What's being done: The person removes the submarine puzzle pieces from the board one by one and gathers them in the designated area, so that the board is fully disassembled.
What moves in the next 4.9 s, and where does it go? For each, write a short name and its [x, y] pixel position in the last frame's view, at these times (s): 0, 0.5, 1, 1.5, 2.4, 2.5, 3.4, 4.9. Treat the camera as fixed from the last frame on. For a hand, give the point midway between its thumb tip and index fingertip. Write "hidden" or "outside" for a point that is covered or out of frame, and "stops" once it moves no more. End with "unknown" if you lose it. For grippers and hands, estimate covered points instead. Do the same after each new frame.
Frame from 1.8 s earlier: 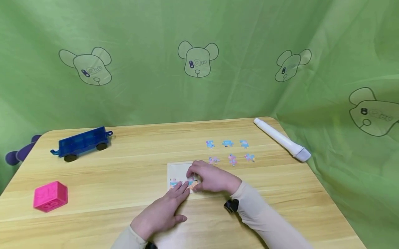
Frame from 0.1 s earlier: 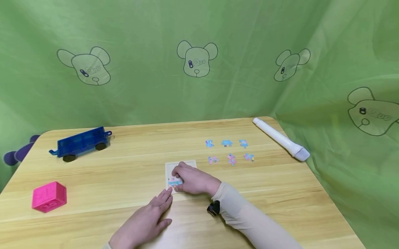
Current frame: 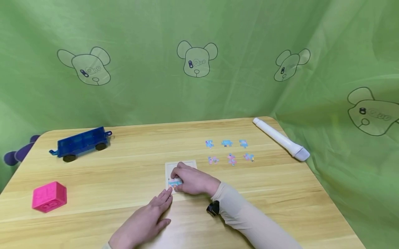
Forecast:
pink, blue and orange corner puzzle piece: [173, 183] [172, 182] [172, 183] [172, 183] [193, 175] [203, 174] [216, 178] [217, 176]
right hand: [184, 182] [184, 179] [184, 178] [185, 180] [204, 169] [213, 168] [227, 171] [191, 184]

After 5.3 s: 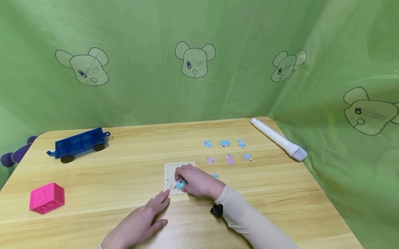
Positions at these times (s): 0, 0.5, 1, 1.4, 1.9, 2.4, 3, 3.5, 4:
turquoise edge puzzle piece: [181, 185] [180, 185] [183, 184] [203, 177] [232, 175] [233, 174] stops
right hand: [191, 184] [189, 182] [190, 178] [209, 171] [240, 169] [241, 169] [226, 169] [202, 182] [200, 185]

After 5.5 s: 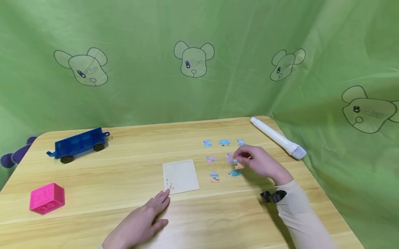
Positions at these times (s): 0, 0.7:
orange and blue corner puzzle piece: [238, 164] [253, 173]
right hand: [245, 158] [261, 167]

